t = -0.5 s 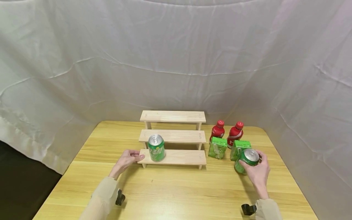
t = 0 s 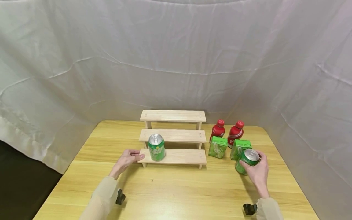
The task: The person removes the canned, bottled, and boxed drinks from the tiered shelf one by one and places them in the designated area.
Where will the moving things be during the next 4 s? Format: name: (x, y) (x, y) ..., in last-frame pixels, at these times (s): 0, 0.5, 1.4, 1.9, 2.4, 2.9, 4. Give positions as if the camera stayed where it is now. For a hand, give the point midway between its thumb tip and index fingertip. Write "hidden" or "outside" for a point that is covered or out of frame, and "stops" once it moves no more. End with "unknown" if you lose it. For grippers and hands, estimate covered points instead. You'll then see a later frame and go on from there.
green soda can: (157, 147) (157, 147) (157, 147) (157, 147) (157, 147) (157, 147) (184, 150)
right hand: (250, 157) (249, 151) (209, 129) (176, 134) (158, 141) (155, 142) (182, 145)

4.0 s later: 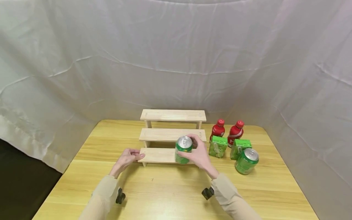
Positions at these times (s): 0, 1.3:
green soda can: (184, 150) (222, 157)
right hand: (183, 144) (224, 151)

